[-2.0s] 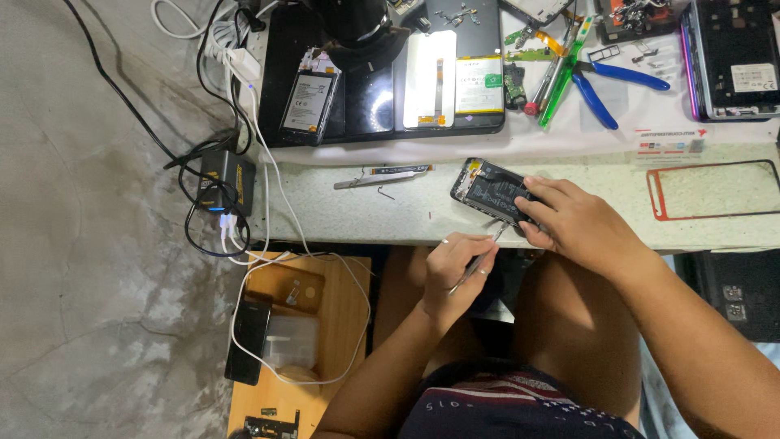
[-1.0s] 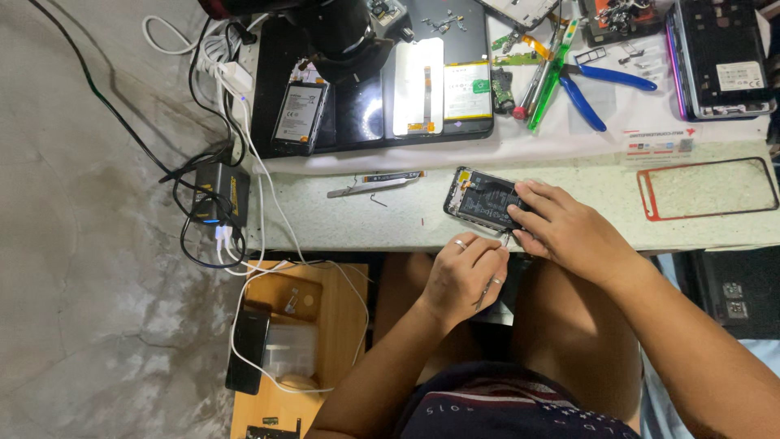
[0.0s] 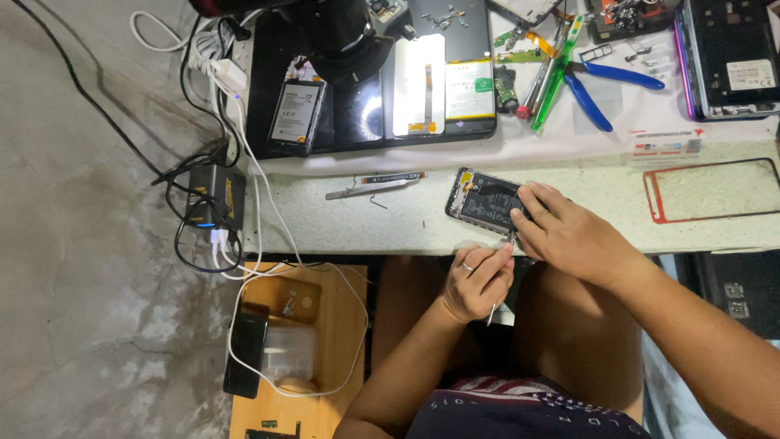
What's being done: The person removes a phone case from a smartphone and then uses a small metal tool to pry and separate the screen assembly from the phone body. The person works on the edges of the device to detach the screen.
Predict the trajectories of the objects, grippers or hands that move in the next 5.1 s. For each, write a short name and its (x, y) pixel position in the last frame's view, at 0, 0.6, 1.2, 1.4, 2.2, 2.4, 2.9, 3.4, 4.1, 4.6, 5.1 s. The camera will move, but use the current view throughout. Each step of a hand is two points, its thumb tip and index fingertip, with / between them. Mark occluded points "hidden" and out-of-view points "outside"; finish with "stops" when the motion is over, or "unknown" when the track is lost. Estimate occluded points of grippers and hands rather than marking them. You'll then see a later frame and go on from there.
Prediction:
thin metal pry tool: (500, 282) (453, 258) (452, 258) (453, 261) (443, 257) (446, 256) (467, 276) (471, 279) (460, 265) (463, 275) (466, 284)
left hand: (510, 260)/(503, 270) (463, 248)/(465, 244) (465, 250)/(465, 247) (467, 256)/(468, 251) (457, 251)/(457, 248) (461, 251)/(461, 247) (476, 255)/(470, 258) (482, 251)/(477, 255) (471, 254)/(472, 245) (474, 253)/(469, 255) (476, 256)/(473, 259)
right hand: (528, 239)/(518, 208) (519, 231)/(515, 202) (490, 229)/(490, 194) (492, 232)/(490, 202) (486, 225)/(487, 205) (487, 227)/(489, 206) (490, 231)/(490, 210) (491, 231)/(490, 209) (489, 227)/(489, 199) (488, 234)/(485, 208) (492, 241)/(488, 214)

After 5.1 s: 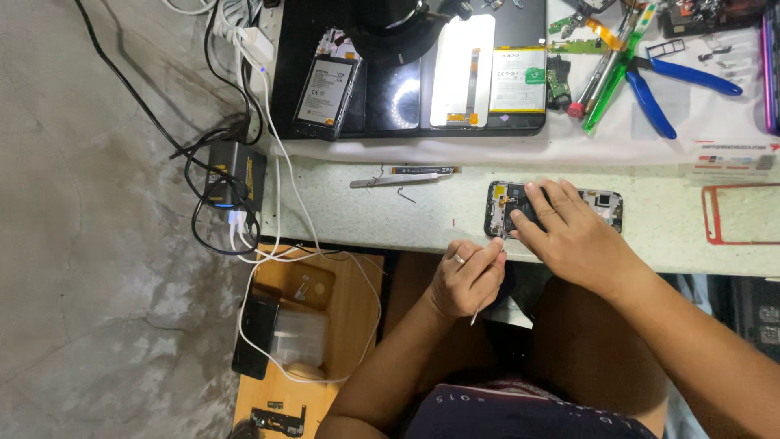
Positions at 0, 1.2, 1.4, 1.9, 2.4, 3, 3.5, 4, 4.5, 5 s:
opened black smartphone: (553, 212) (545, 210) (544, 210) (543, 197) (543, 196) (544, 200) (550, 201) (551, 203) (549, 198) (548, 196)
thin metal pry tool: (489, 282) (488, 266) (485, 259) (482, 239) (478, 232) (457, 215) (454, 200) (458, 200) (457, 194) (452, 191)
left hand: (502, 253)/(499, 257) (504, 249)/(498, 252) (502, 249)/(498, 246) (499, 234)/(497, 232) (494, 226)/(491, 226) (487, 213)/(480, 212) (482, 214)/(480, 210) (485, 215)/(484, 211) (488, 208)/(487, 204) (483, 199)/(481, 194)
right hand: (519, 239)/(518, 210) (527, 230)/(528, 206) (531, 224)/(531, 202) (538, 205)/(534, 176) (537, 205)/(533, 186) (533, 216)/(530, 196) (536, 221)/(534, 199) (536, 221)/(533, 200) (535, 216)/(532, 195) (535, 213)/(533, 193)

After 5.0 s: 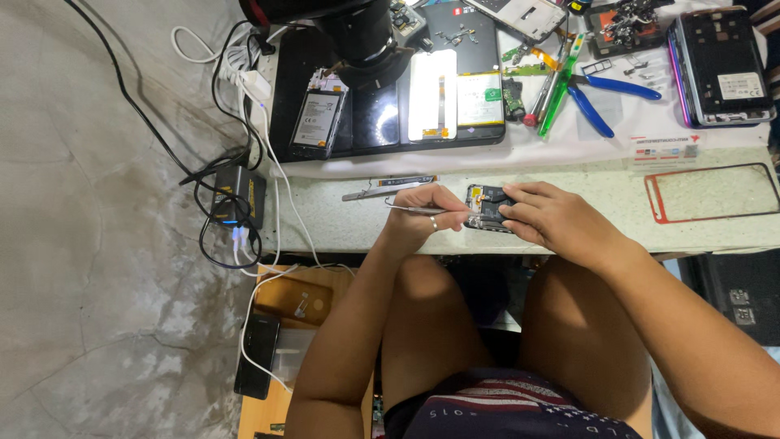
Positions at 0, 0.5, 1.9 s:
thin metal pry tool: (434, 212) (432, 212) (441, 241)
left hand: (463, 218)/(460, 213) (466, 214)/(463, 207) (466, 241)/(462, 232)

